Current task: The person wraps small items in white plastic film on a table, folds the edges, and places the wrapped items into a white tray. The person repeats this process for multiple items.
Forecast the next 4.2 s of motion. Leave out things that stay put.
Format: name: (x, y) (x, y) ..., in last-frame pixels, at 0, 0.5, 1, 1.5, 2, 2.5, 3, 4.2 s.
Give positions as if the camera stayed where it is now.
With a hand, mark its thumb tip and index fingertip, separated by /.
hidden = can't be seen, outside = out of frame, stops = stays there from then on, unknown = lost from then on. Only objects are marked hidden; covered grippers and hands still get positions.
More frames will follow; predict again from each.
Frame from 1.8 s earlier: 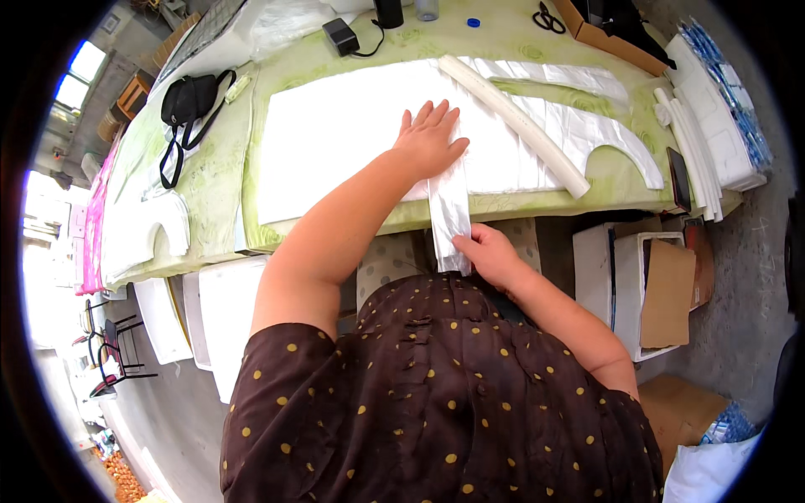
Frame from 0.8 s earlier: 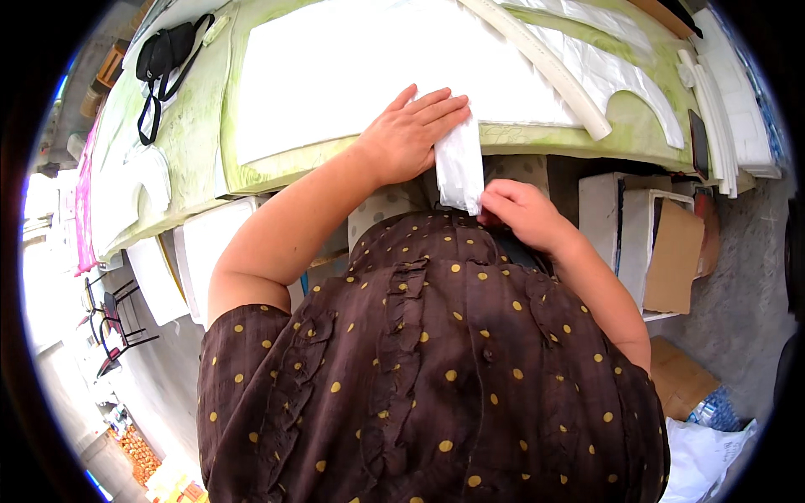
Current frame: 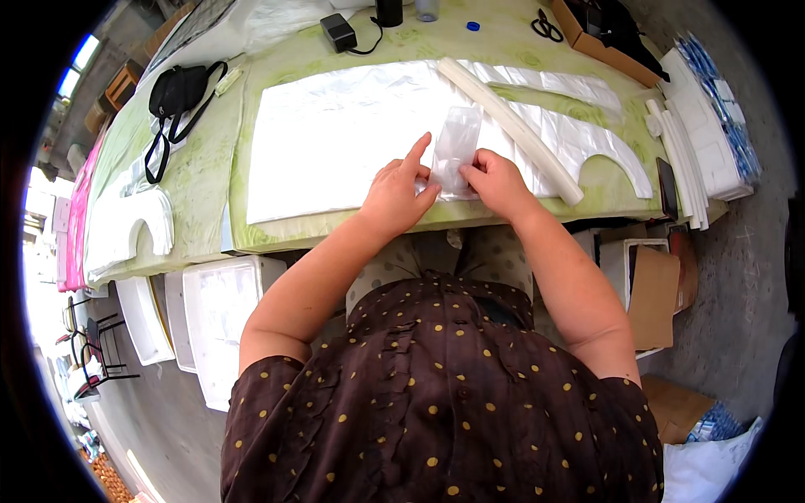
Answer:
folded white plastic film: (454, 163) (444, 157) (436, 158) (440, 165) (453, 219) (459, 182) (456, 173) (461, 185)
left hand: (434, 190)/(426, 138) (428, 176)/(416, 135) (425, 172)/(417, 137) (447, 193)/(446, 139) (424, 220)/(456, 188) (437, 189)/(440, 181) (437, 184)/(430, 180) unknown
right hand: (461, 169)/(463, 171) (452, 167)/(468, 155) (452, 162)/(455, 155) (454, 163)/(457, 158) (488, 225)/(480, 208) (477, 199)/(476, 188) (476, 186)/(481, 185) (473, 182)/(470, 157)

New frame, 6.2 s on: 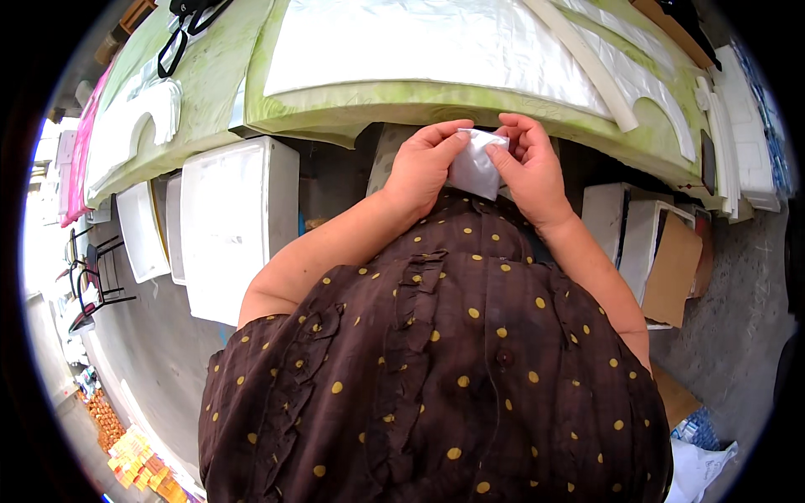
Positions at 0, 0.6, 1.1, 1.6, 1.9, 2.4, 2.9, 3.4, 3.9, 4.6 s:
cream-white rolling tube: (582, 50) (582, 50) (582, 50) (582, 50) (582, 50) (582, 50) (549, 41) (543, 51) (534, 53) (534, 53)
folded white plastic film: (477, 163) (432, 155) (214, 282) (229, 292) (231, 290) (206, 217) hidden hidden hidden hidden
thin white plastic film sheet: hidden hidden hidden hidden hidden (472, 27) (472, 27) (472, 27) (528, 59) (554, 68)
left hand: (462, 136)/(466, 125) (416, 154)/(418, 149) (202, 279)/(206, 273) (229, 285)/(226, 275) (233, 284)/(231, 279) (281, 119)/(277, 106) (503, 61)/(508, 30) (542, 78)/(550, 52) (584, 110)/(585, 94) (583, 88)/(574, 85)
right hand: (490, 145)/(497, 123) (500, 126)/(499, 107) (485, 131)/(479, 121) (476, 132)/(468, 124) (470, 126)/(464, 120) (623, 113)/(628, 90) (552, 129)/(567, 100) (543, 132)/(551, 108) (579, 137)/(571, 124) (635, 88)/(645, 76)

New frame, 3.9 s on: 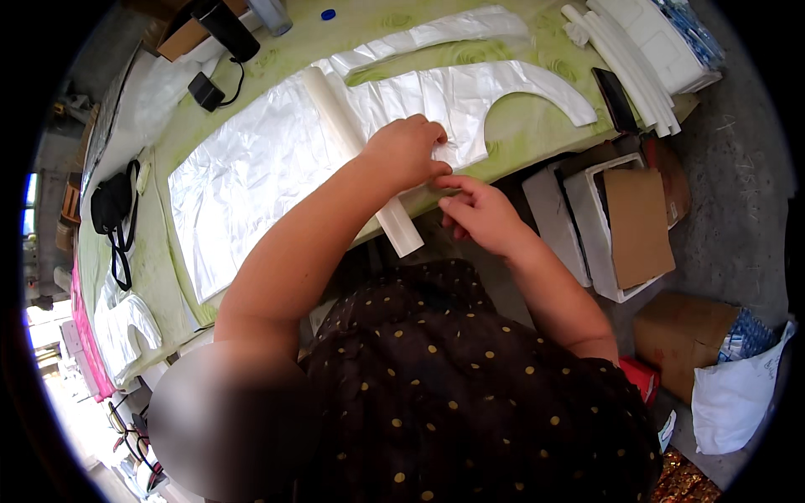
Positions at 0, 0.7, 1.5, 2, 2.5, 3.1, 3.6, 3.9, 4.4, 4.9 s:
thin white plastic film sheet: (377, 132) (406, 122) (430, 124) (440, 134) (429, 89) (346, 148) (303, 167) (290, 171) (291, 167) (297, 163)
left hand: (440, 163)/(437, 141) (429, 140)/(423, 139) (490, 91)/(470, 38) (484, 82)/(488, 53) (400, 37)/(400, 31) (227, 183)/(221, 157) (239, 137)/(228, 129) (318, 155)/(311, 126) (343, 166)/(327, 128) (349, 176)/(333, 133)
right hand: (442, 203)/(435, 185) (492, 86)/(498, 62) (499, 87)/(505, 47) (510, 86)/(521, 47) (516, 81)/(541, 49) (521, 76)/(533, 51) (420, 172)/(405, 157) (395, 207)/(376, 195) (395, 216)/(378, 202) (383, 216)/(365, 203)

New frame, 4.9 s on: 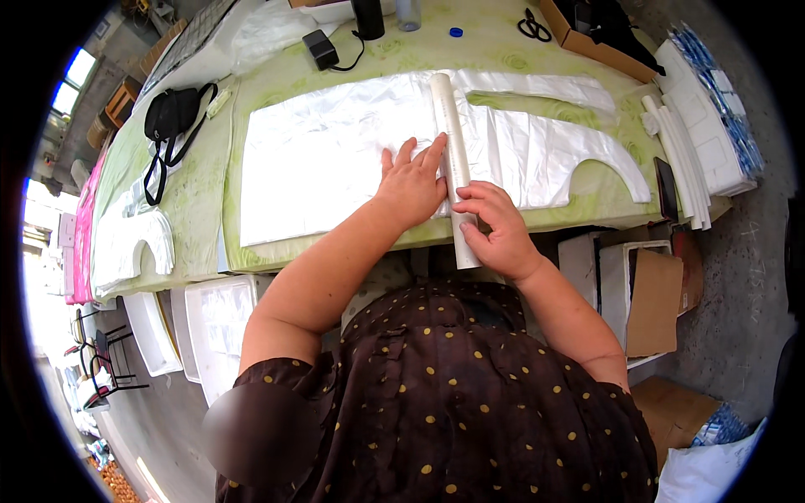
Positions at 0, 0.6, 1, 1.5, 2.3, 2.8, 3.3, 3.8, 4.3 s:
cream-white rolling tube: (455, 163) (438, 164) (427, 166) (427, 169) (433, 165) (429, 166) (410, 169) (353, 174) (276, 183)
thin white plastic film sheet: (396, 151) (414, 148) (433, 137) (445, 146) (431, 142) (391, 150) (384, 151) (345, 156) (274, 172)
left hand: (440, 181)/(439, 137) (447, 180)/(448, 157) (428, 187)/(436, 161) (427, 188)/(434, 162) (430, 182)/(438, 157) (341, 171)/(351, 165) (404, 169)/(412, 160) (359, 189)/(358, 175) (266, 182)/(256, 158)
right hand: (470, 226)/(461, 208) (473, 182)/(466, 162) (474, 104)/(479, 82) (580, 120)/(590, 103) (487, 117)/(494, 96) (394, 195)/(383, 178) (416, 217)/(404, 205) (400, 262)/(393, 253) (439, 269)/(434, 262)

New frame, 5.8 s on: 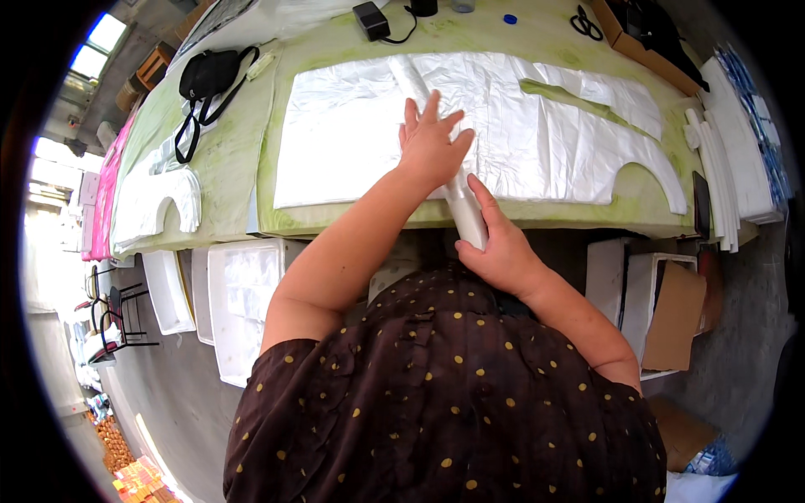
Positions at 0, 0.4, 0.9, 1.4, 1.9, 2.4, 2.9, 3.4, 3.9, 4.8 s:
cream-white rolling tube: (440, 148) (462, 161) (460, 166) (463, 162) (505, 208) (530, 247) (557, 275) (510, 173) (526, 114) (526, 114)
thin white plastic film sheet: (436, 141) (456, 152) (455, 159) (458, 154) (465, 156) (466, 150) (471, 154) (470, 195) (471, 200) (468, 152)
left hand: (466, 135)/(457, 112) (431, 69)/(429, 48) (411, 79)/(407, 85) (412, 77)/(408, 87) (412, 88)/(413, 83) (424, 78)/(416, 70) (447, 89)/(424, 54) (455, 227)/(490, 198) (455, 223)/(491, 204) (462, 173)/(449, 122)
right hand: (464, 246)/(473, 178) (493, 260)/(496, 197) (502, 270)/(507, 209) (499, 262)/(506, 201) (551, 327)/(559, 266) (589, 373)/(596, 332) (597, 377)/(605, 332) (589, 236)/(583, 197) (544, 188)/(539, 150) (478, 155)/(485, 162)

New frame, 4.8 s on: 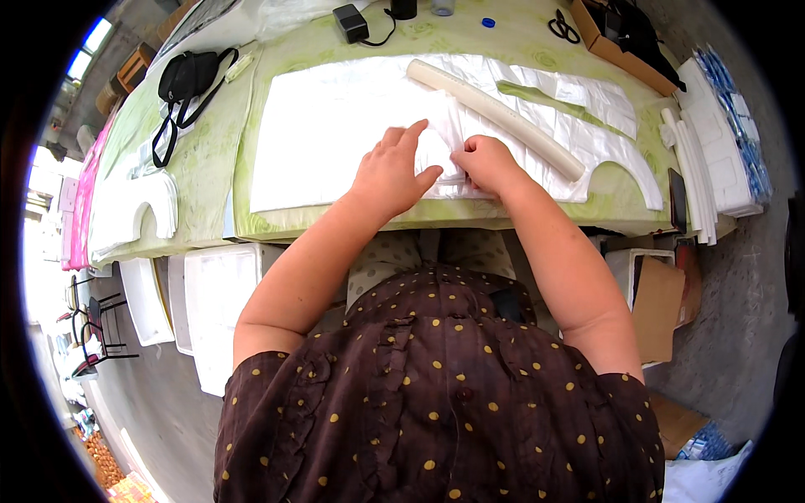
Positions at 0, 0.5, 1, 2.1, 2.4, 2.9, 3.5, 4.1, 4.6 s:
thin white plastic film sheet: (443, 153) (452, 186) (446, 204) (447, 165) (453, 163) (437, 251) (346, 252) (228, 346) (238, 340)
left hand: (437, 173)/(425, 123) (449, 215)/(455, 160) (425, 209)/(447, 180) (453, 198)/(446, 151) (432, 242)/(426, 218) (428, 230)/(430, 226) (317, 268)/(318, 263) (220, 339)/(223, 332) (230, 335)/(227, 330)
right hand: (453, 156)/(460, 163) (459, 195)/(464, 177) (477, 209)/(468, 189) (457, 171)/(461, 144) (455, 175)/(456, 148) (446, 232)/(447, 217) (438, 222)/(432, 213) (433, 227)/(427, 222) (434, 232)/(429, 225)

